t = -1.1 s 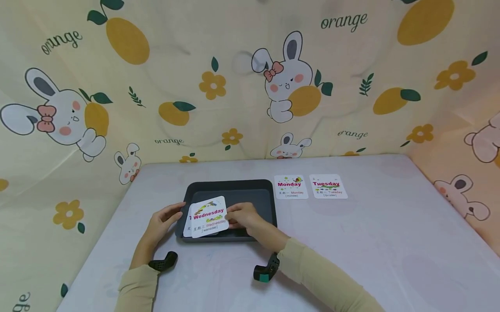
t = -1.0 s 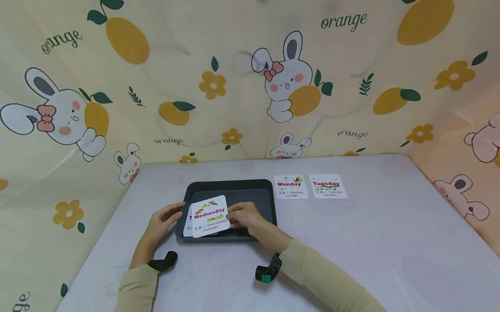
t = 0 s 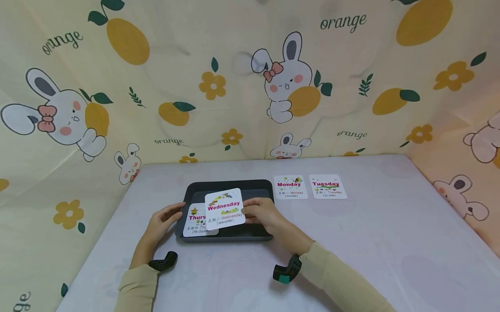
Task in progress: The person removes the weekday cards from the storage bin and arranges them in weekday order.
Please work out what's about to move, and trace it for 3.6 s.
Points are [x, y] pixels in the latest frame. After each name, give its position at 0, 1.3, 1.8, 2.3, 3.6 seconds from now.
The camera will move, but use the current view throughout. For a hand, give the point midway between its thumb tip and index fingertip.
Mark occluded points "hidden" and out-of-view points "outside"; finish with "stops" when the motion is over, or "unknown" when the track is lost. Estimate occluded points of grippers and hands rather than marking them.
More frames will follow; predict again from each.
Wednesday card: [225, 209] [253, 204] [267, 199] [280, 198] [313, 188]
right hand: [245, 208] [275, 203] [289, 199] [301, 198] [333, 188]

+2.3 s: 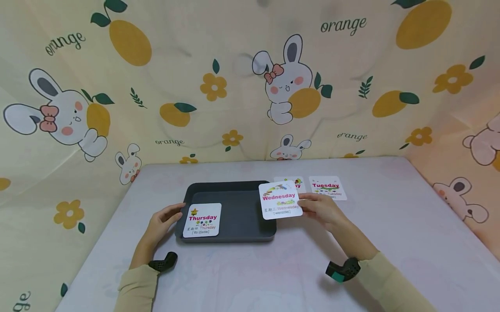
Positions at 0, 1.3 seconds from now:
Wednesday card: [280, 199] [313, 189]
right hand: [301, 199] [333, 190]

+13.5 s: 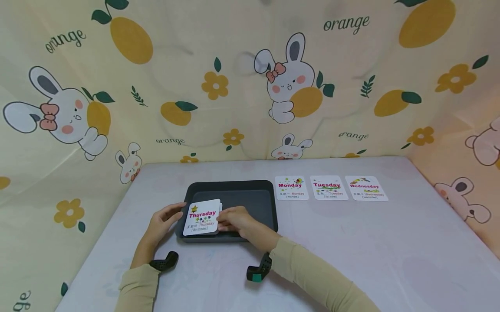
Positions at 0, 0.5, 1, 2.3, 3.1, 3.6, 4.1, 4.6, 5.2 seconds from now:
Thursday card: [202, 218] [208, 214] [216, 211] [253, 216] [276, 215] [286, 214] [297, 214] [299, 217] [298, 220]
right hand: [221, 218] [228, 216] [237, 214] [275, 219] [297, 219] [306, 218] [316, 217] [319, 220] [317, 222]

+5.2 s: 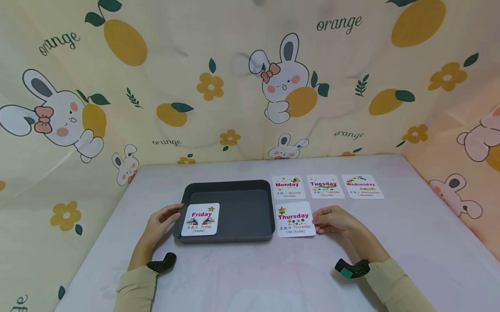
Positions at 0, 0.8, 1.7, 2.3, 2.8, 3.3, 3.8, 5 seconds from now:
right hand: [314, 221] [318, 220] [289, 215] [265, 219] [249, 222] [235, 217] [228, 213] [222, 216]

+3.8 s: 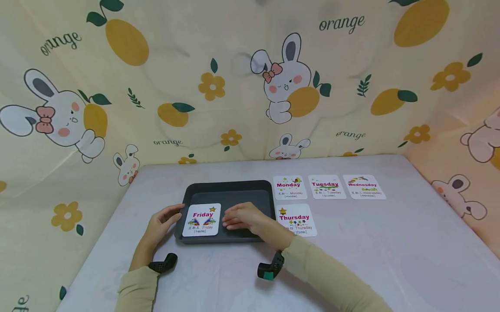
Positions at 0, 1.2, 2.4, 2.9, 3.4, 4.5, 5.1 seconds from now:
Friday card: [202, 219] [201, 219] [203, 218] [204, 218] [206, 216] [221, 217] [228, 219]
right hand: [229, 214] [223, 217] [221, 216] [222, 215] [227, 213] [243, 215] [250, 216]

